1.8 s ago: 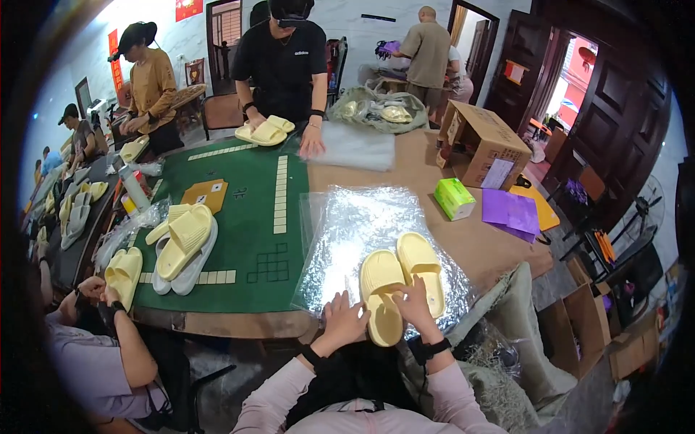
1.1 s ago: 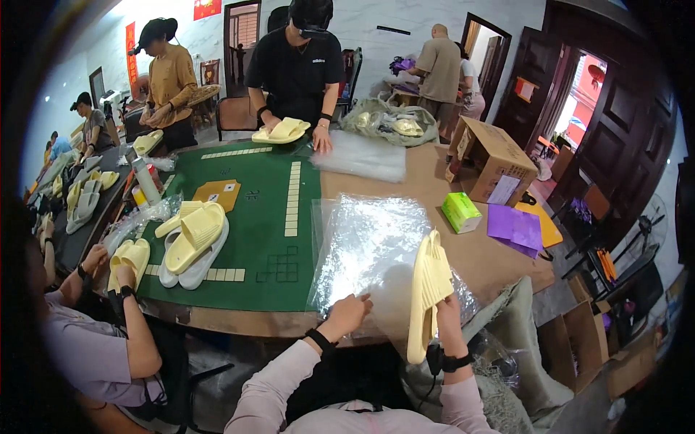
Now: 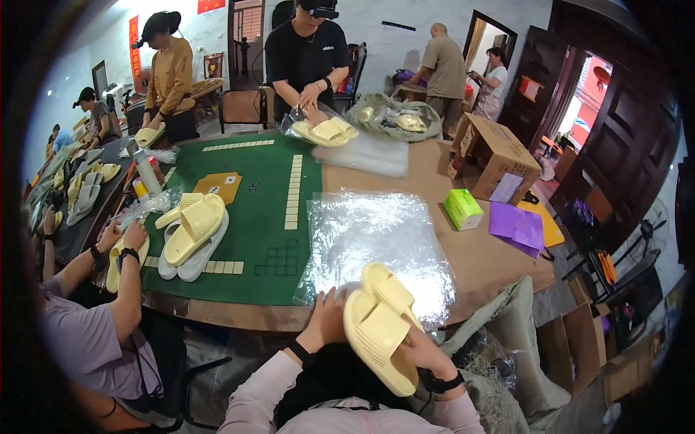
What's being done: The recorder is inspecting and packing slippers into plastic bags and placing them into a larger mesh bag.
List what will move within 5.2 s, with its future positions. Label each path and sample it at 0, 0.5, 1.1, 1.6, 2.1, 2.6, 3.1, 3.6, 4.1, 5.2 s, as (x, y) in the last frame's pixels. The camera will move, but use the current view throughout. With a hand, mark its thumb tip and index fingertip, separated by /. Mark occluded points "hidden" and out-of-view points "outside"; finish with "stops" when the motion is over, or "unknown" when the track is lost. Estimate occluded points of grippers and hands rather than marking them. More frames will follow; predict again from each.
pair of yellow slippers: (382, 323) (371, 358) (364, 356) (368, 352) (366, 351) (377, 348) (395, 318) (380, 286) (380, 272) (362, 260)
clear plastic bag: (375, 255) (371, 256) (374, 260) (375, 259) (374, 260) (375, 258) (376, 261) (380, 265) (378, 267) (359, 263)
left hand: (355, 329)/(354, 300) (339, 329)/(346, 309) (334, 299)/(335, 293) (336, 305)/(336, 299) (333, 291)/(331, 293) (340, 299)/(343, 290) (360, 307)/(369, 297) (364, 327)/(372, 315) (354, 328)/(365, 309) (365, 310)/(372, 295)
right hand: (393, 339)/(385, 318) (388, 379)/(367, 359) (385, 377)/(362, 351) (384, 372)/(367, 348) (378, 370)/(363, 347) (391, 360)/(379, 344) (388, 332)/(393, 326) (368, 319)/(372, 290) (374, 327)/(376, 300) (391, 323)/(411, 294)

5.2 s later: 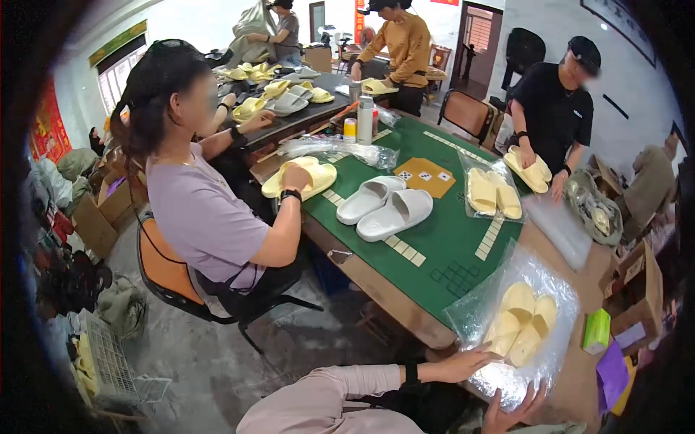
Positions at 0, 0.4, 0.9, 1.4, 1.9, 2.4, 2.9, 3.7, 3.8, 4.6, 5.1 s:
pair of yellow slippers: (520, 323) (535, 328) (601, 427) hidden hidden outside outside outside outside outside outside
clear plastic bag: (514, 323) (526, 328) hidden hidden hidden outside outside outside outside outside outside
left hand: (485, 364)/(500, 355) (487, 378)/(504, 365) (474, 373)/(487, 357) (468, 371)/(484, 359) (460, 375)/(479, 361) (466, 381)/(486, 367) (471, 389)/(491, 375) (460, 380)/(480, 367) (468, 382)/(488, 365) outside outside
right hand: (500, 388)/(533, 377) (500, 380)/(521, 364) unknown

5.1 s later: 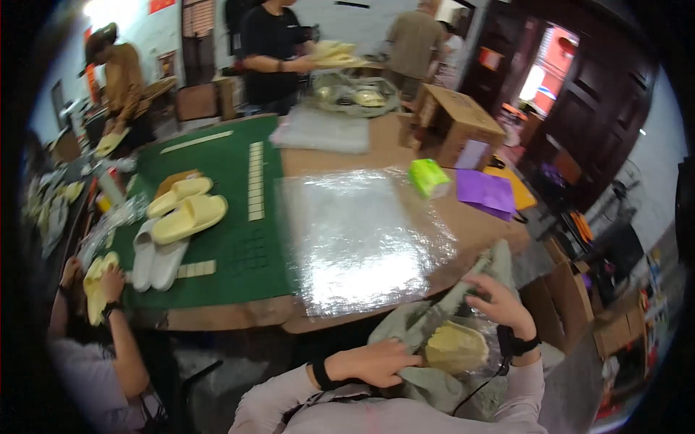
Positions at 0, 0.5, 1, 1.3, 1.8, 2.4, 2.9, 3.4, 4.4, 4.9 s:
pair of light grey slippers: (157, 258) (157, 258) (157, 258) (157, 258) (157, 258) (157, 258) (178, 241) (227, 252) (311, 262) (365, 247)
large grey-green woven sack: (451, 339) (464, 328) stops
left hand: (396, 377)/(415, 363) outside/(382, 424) outside outside outside (205, 295)/(211, 241) (179, 238)/(161, 223) (220, 239)/(215, 227) (295, 256)/(286, 241) (359, 270)/(355, 242)
right hand: (466, 307)/(465, 282) (387, 295)/(390, 274) (375, 264)/(377, 239) (363, 266)/(362, 235) (334, 267)/(345, 239) (326, 281)/(331, 254) (321, 286)/(328, 260) unknown

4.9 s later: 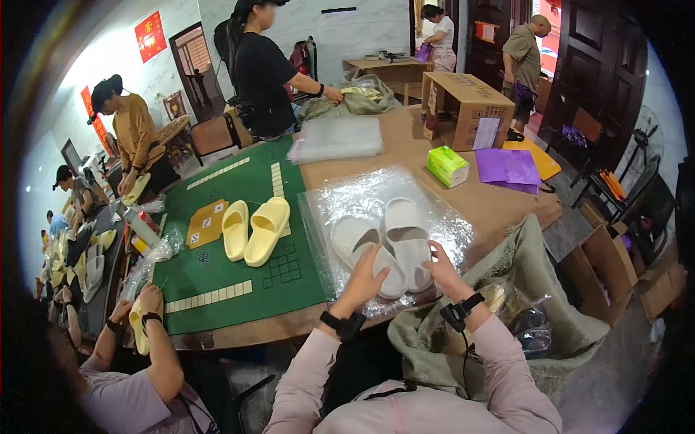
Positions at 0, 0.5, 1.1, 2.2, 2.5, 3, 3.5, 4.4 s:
pair of light grey slippers: (388, 247) (394, 245) (387, 266) (376, 332) (384, 337) (380, 346) (383, 288) (411, 259)
clear plastic bag: (386, 222) (386, 222) (371, 227) (356, 250) (365, 251) (362, 251) (358, 231) (346, 235)
left hand: (386, 271)/(377, 244) (375, 305)/(371, 290) (383, 316)/(376, 305) (353, 304)/(343, 291) (348, 296)/(343, 289) (336, 302)/(330, 299) (335, 299)/(326, 283) (275, 259)/(270, 250)
right hand: (421, 263)/(428, 244) (388, 254)/(385, 248) (412, 270)/(403, 260) (420, 338)/(405, 329) (422, 343)/(406, 332) (418, 352)/(403, 344) (400, 295)/(395, 287) (427, 267)/(426, 257)

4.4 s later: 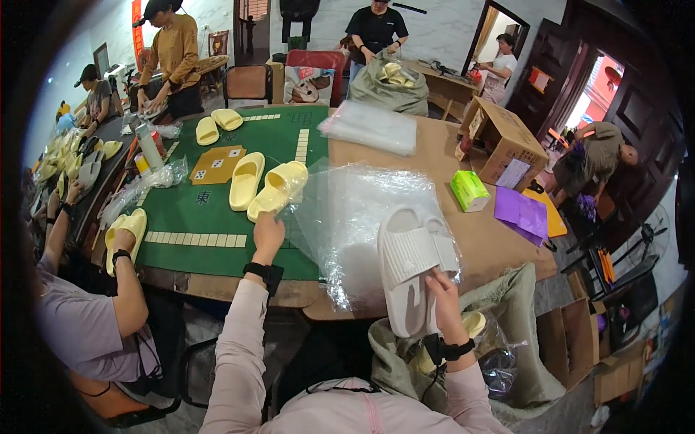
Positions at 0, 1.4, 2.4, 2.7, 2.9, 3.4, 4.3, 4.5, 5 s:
pair of light grey slippers: (418, 266) (360, 321) (373, 308) (385, 298) (379, 299) (375, 273) (369, 258) (365, 276) (470, 261)
clear plastic bag: (353, 222) (342, 228) (341, 227) (339, 232) (362, 238) (375, 240) (376, 246) (373, 270) (476, 266)
large grey-green woven sack: (483, 347) (483, 347) (483, 347) (483, 347) (483, 347) (483, 347) (483, 347) (483, 347) (492, 367)
left hand: (278, 222)/(275, 212) (315, 295)/(313, 275) (309, 272)/(312, 264) (339, 285)/(344, 276) (342, 290)/(351, 280) (370, 315)/(384, 306) (363, 272)/(371, 281) (388, 306)/(397, 301) (391, 390)/(410, 373)
right hand: (427, 279)/(427, 269) (380, 345)/(373, 331) (382, 327)/(383, 317) (381, 321)/(381, 310) (372, 318)/(369, 305) (370, 293)/(370, 273) (379, 320)/(413, 283) (390, 311)/(408, 283) (515, 323)/(530, 309)

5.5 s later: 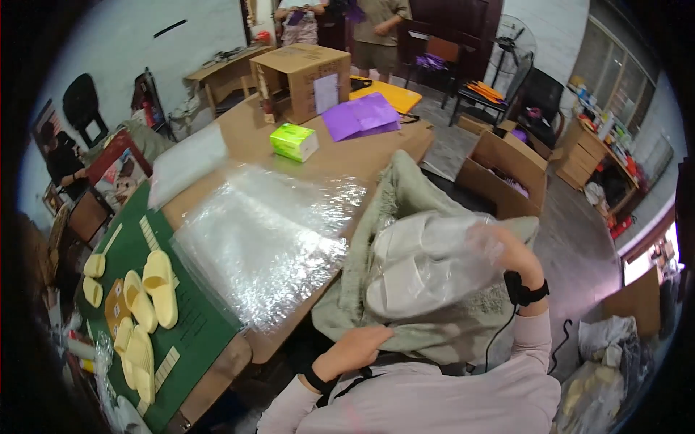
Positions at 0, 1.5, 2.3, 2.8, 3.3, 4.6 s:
pair of light grey slippers: (429, 264) (415, 267) stops
pair of yellow slippers: (135, 360) (135, 360) (144, 359) (162, 299) (251, 294) (267, 261)
large grey-green woven sack: (418, 277) (402, 267) stops
left hand: (373, 347)/(388, 335) (247, 327)/(242, 317) (152, 355)/(152, 359) (181, 300)/(177, 288) (265, 291)/(249, 276) (272, 296)/(263, 286)
right hand: (486, 255)/(480, 231) (257, 292)/(247, 276) (271, 316)/(250, 300) (274, 308)/(257, 297) (295, 255)/(291, 254) (307, 238)/(306, 219)

